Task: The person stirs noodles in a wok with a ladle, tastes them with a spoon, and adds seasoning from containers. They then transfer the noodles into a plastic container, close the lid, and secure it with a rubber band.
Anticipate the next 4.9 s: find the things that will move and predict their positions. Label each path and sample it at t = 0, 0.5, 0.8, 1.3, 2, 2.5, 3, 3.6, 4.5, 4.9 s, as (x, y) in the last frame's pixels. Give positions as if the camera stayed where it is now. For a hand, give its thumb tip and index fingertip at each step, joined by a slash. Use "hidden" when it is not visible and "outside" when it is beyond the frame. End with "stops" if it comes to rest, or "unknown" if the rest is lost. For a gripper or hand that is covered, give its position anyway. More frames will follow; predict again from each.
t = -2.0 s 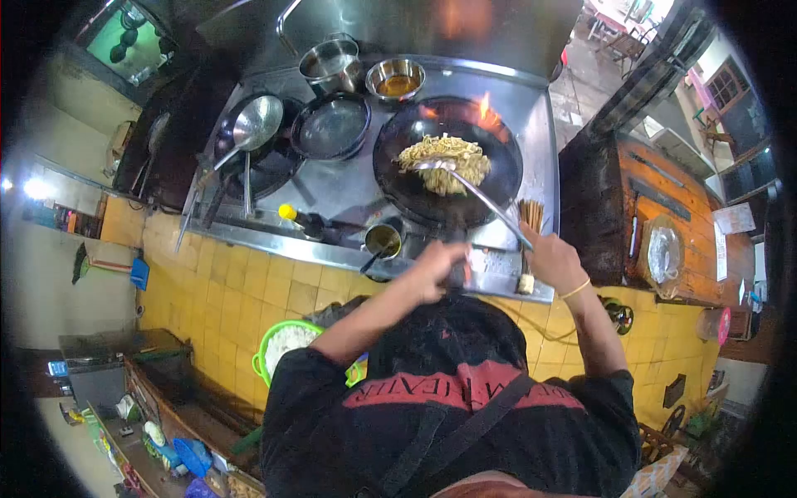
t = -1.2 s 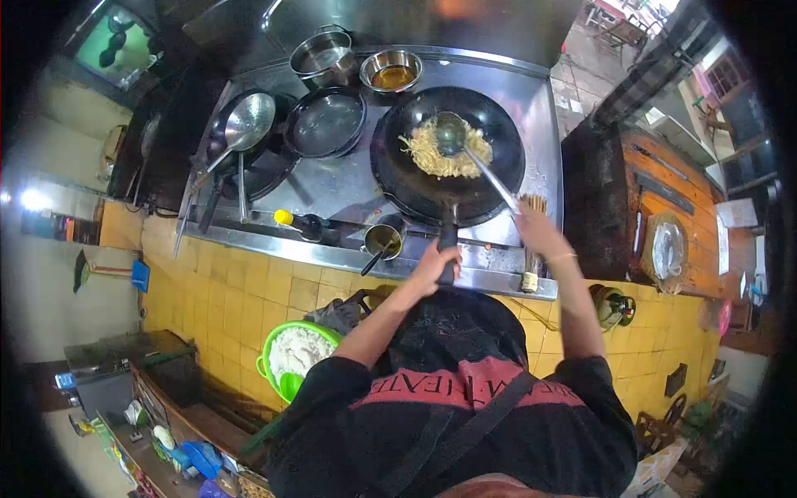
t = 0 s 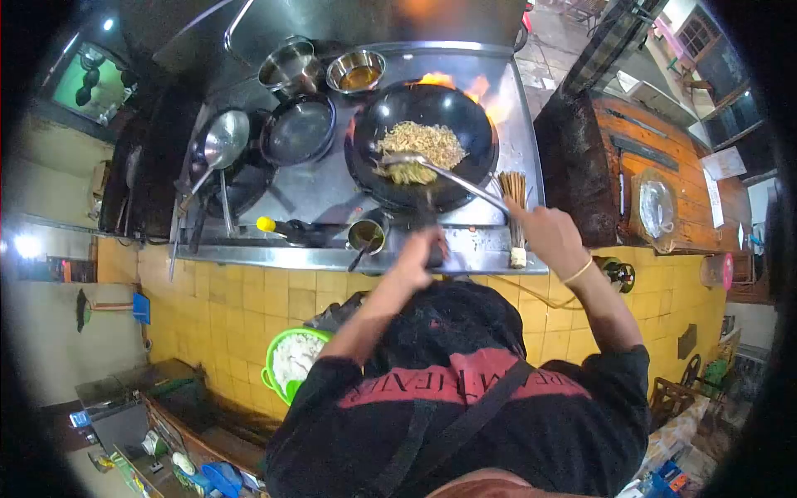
black wok: (421, 149) (425, 150) (417, 132) (399, 152) (394, 157) (406, 133) (416, 153) (426, 147) (414, 124) (414, 122)
long metal ladle: (451, 177) (471, 146) (451, 132) (443, 153) (450, 178) (447, 158) (447, 165) (464, 166) (449, 158) (431, 154)
left hand: (442, 235)/(441, 239) (460, 265)/(459, 272) (436, 216)/(432, 219) (462, 206)/(461, 208) (455, 214)/(456, 223) (435, 217)/(431, 211) (473, 218)/(473, 229) (447, 230)/(447, 241) (431, 217)/(428, 220) (433, 215)/(430, 218)
right hand: (528, 223)/(511, 199) (544, 204)/(530, 177) (491, 203)/(494, 189) (502, 194)/(501, 181) (526, 225)/(511, 197) (495, 187)/(496, 182) (525, 209)/(518, 186) (520, 220)/(508, 198) (468, 203)/(470, 198) (478, 212)/(474, 187)

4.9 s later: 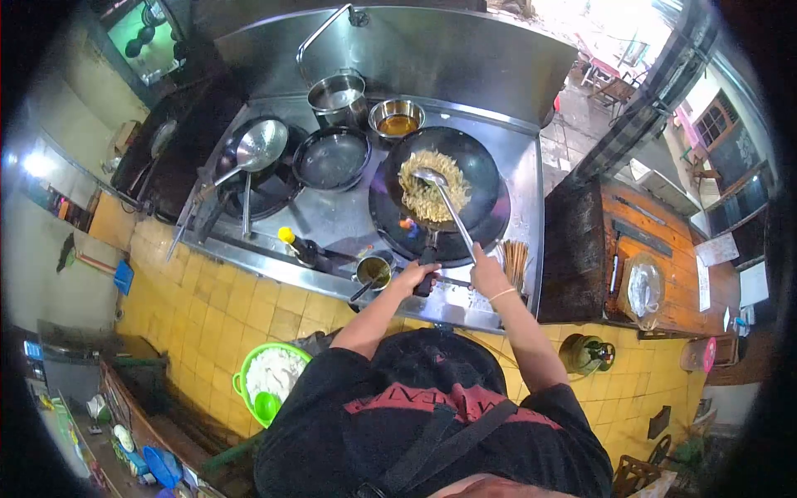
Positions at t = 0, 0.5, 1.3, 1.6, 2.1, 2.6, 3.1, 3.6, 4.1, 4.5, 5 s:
black wok: (442, 178) (444, 202) (441, 181) (441, 179) (440, 180) (442, 204) (445, 204) (445, 203) (445, 190) (442, 179) (444, 179)
long metal ladle: (452, 210) (469, 231) (471, 202) (496, 196) (456, 213) (463, 237) (475, 227) (474, 236) (495, 199) (495, 200) (467, 220)
left hand: (440, 266)/(436, 268) (457, 288)/(457, 296) (441, 267)/(435, 267) (438, 267)/(433, 270) (441, 263)/(437, 266) (448, 273)/(447, 279) (463, 306)/(464, 311) (459, 296)/(458, 303) (442, 273)/(438, 275) (440, 267)/(434, 267) (443, 264)/(438, 266)
right hand: (482, 270)/(483, 248) (520, 278)/(512, 259) (501, 262)/(504, 240) (499, 261)/(507, 244) (477, 270)/(483, 249) (519, 290)/(515, 268) (517, 288)/(513, 272) (520, 288)/(515, 273) (523, 272)/(530, 243) (510, 263)/(515, 243) (506, 268)/(503, 247)

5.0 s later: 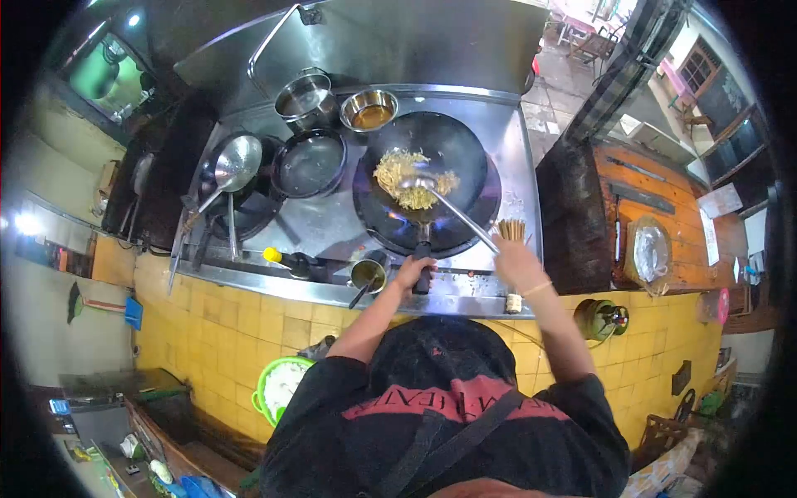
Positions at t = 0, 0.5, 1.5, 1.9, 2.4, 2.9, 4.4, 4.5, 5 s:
black wok: (426, 167) (427, 195) (428, 169) (428, 171) (428, 171) (428, 171) hidden hidden hidden
long metal ladle: (453, 209) (449, 224) (455, 200) (458, 210) (448, 233) (453, 255) (613, 477) (614, 484) outside
left hand: (437, 257)/(432, 260) (437, 255)/(436, 262) (432, 260)/(427, 262) (420, 296)/(416, 293) (412, 340)/(408, 338) (433, 333)/(431, 326) (586, 480)/(586, 477) (593, 483)/(595, 479) outside
right hand: (501, 254)/(496, 232) (515, 272)/(506, 251) (489, 259)/(491, 235) (467, 259)/(472, 249) (459, 276)/(458, 280) (455, 304)/(454, 306) outside outside outside

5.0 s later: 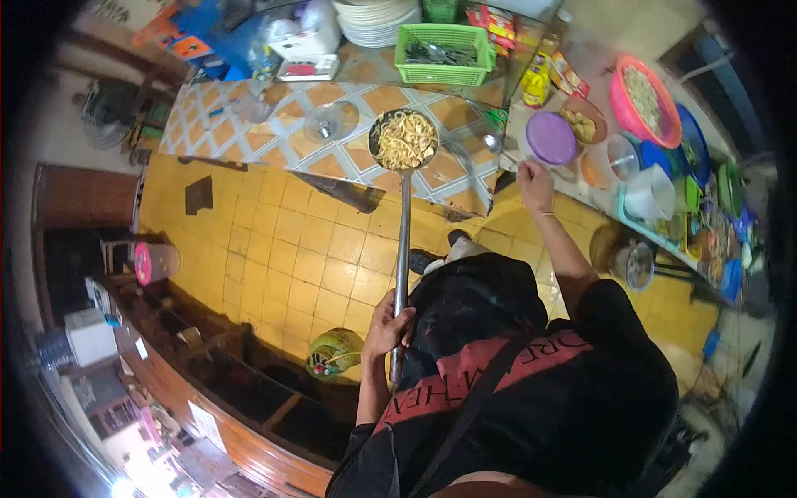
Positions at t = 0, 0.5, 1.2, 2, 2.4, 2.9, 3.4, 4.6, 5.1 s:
long metal ladle: (405, 224) (458, 190) (480, 194) (487, 189) (487, 186) (484, 188) (480, 186) (473, 209) (468, 232)
metal tablespoon: (502, 151) (543, 126) (536, 125) (548, 139) (548, 128) (540, 125) (532, 135) (592, 109) (670, 176)
left hand: (413, 309)/(408, 307) (425, 286)/(425, 276) (451, 281)/(447, 263) (455, 277)/(453, 264) (454, 270)/(452, 258) (452, 273)/(449, 259) (451, 269)/(449, 257) (429, 303)/(425, 295) (402, 313)/(399, 303)
right hand: (517, 168)/(519, 169) (574, 150)/(568, 141) (554, 146)/(552, 138) (583, 150)/(574, 147) (569, 139)/(567, 134) (561, 131)/(557, 130) (562, 137)/(553, 138) (652, 105)/(639, 103) (721, 139)/(709, 138)

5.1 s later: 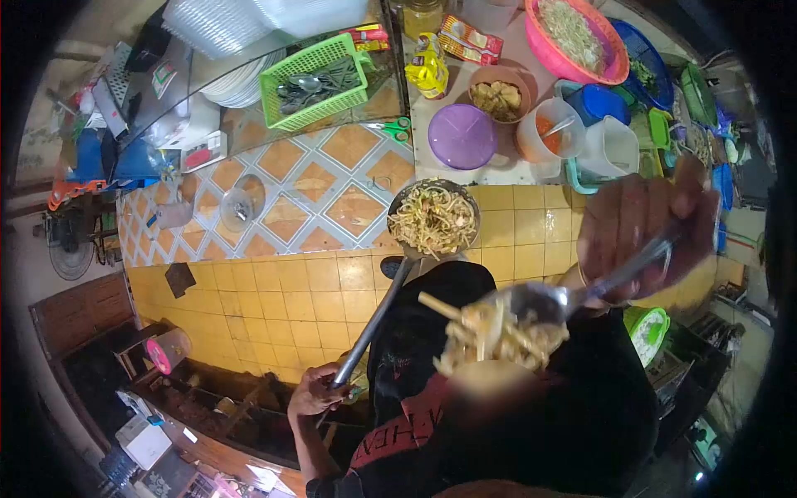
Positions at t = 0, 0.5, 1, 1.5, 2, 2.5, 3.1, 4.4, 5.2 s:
long metal ladle: (394, 289) (404, 296) (406, 295) (414, 291) (423, 290) (415, 282) (396, 324) (524, 242) (569, 187)
metal tablespoon: (585, 294) (642, 321) (660, 282) (701, 202) (622, 202) (518, 157) (389, 172) (391, 178) (391, 178)
left hand: (351, 391)/(347, 382) (347, 390)/(346, 374) (349, 388)/(348, 373) (356, 384)/(353, 374) (367, 375)/(365, 366) (374, 382)/(368, 373) (422, 408)/(417, 404) (558, 337)/(552, 331) (593, 292)/(586, 288)
right hand: (712, 187)/(686, 208) (752, 232)/(723, 246) (751, 207)/(726, 224) (734, 170)/(715, 197) (709, 163)/(687, 173) (579, 126)/(565, 140) (414, 200)/(409, 185) (610, 153)/(607, 150) (617, 154)/(615, 153)

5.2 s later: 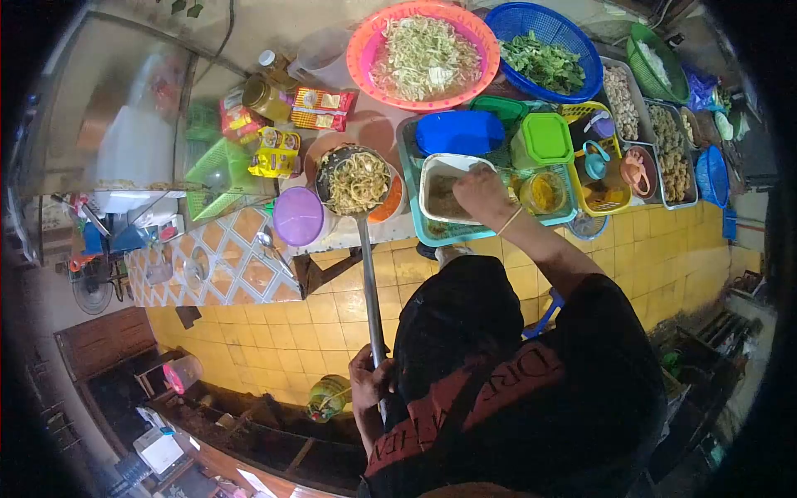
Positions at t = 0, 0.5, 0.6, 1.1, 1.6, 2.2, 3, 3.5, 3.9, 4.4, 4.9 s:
long metal ladle: (367, 255) (366, 256) (368, 256) (370, 252) (371, 253) (383, 258) (369, 264) (350, 259) (357, 253) (362, 248) (368, 249)
small metal seasoning spoon: hidden (458, 197) (460, 194) (448, 202) (458, 196) (431, 169) (427, 170) (436, 166) (453, 192) (456, 192) (460, 192)
left hand: (391, 360)/(388, 355) (392, 356)/(385, 353) (391, 356)/(386, 354) (391, 356)/(386, 352) (390, 355)/(385, 350) (393, 365)/(391, 354) (386, 370)/(385, 362) (375, 366)/(372, 359) (379, 361)/(374, 355) (380, 356)/(377, 349) (381, 357)/(378, 350)
right hand: (468, 190)/(470, 189) (486, 191)/(485, 190) (484, 188)/(484, 189) (466, 191)/(468, 191) (495, 187)/(492, 188) (494, 160)/(489, 155) (469, 171)/(459, 165) (484, 174)/(473, 168) (470, 185)/(473, 184) (465, 197)/(468, 197) (502, 180)/(494, 177)

